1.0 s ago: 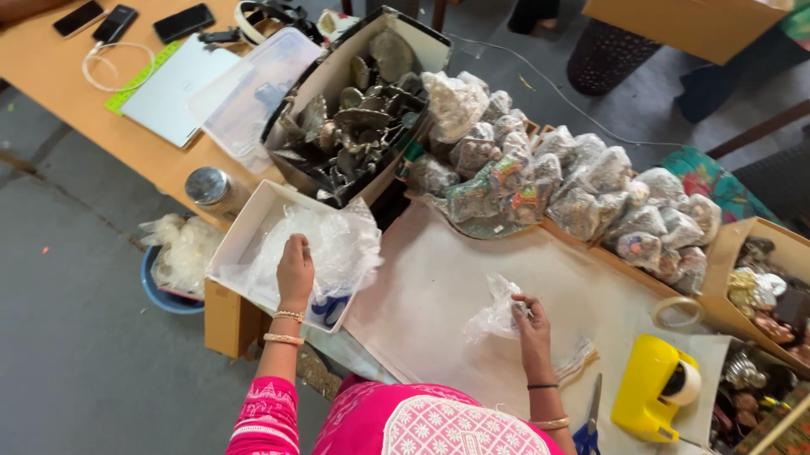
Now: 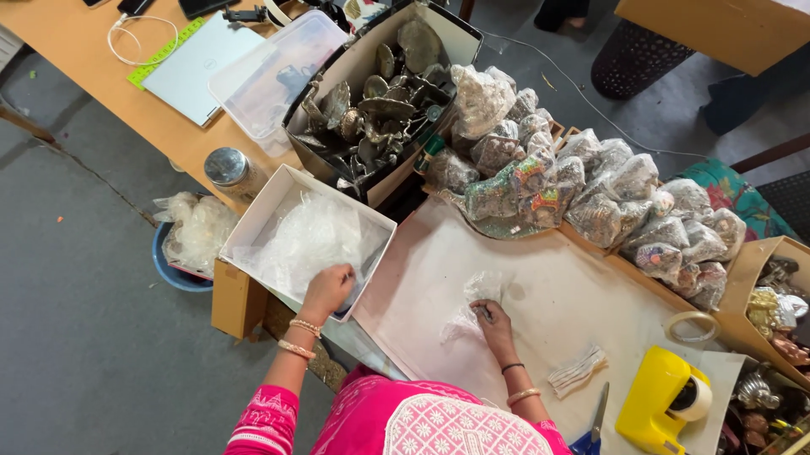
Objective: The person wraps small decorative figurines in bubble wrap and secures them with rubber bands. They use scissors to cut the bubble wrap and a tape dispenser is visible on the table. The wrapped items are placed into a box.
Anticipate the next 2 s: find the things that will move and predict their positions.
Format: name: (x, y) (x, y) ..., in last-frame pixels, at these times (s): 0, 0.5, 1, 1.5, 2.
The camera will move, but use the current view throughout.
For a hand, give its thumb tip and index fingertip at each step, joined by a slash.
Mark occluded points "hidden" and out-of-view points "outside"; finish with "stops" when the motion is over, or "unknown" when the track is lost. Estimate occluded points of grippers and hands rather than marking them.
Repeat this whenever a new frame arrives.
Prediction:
small piece of bubble wrap: (472, 310) (475, 308) (478, 311) (480, 309) (500, 324)
bunch of clear plastic wrap sheets: (316, 240) (309, 236) (300, 225) (298, 233) (322, 225)
left hand: (352, 277)/(351, 276) (358, 280)/(356, 263) (320, 247)/(314, 241) (329, 247)/(313, 221) (488, 336)/(499, 314)
right hand: (476, 310)/(473, 305) (479, 309)/(476, 305) (481, 312)/(478, 308) (479, 322)/(478, 309) (529, 331)/(509, 309)

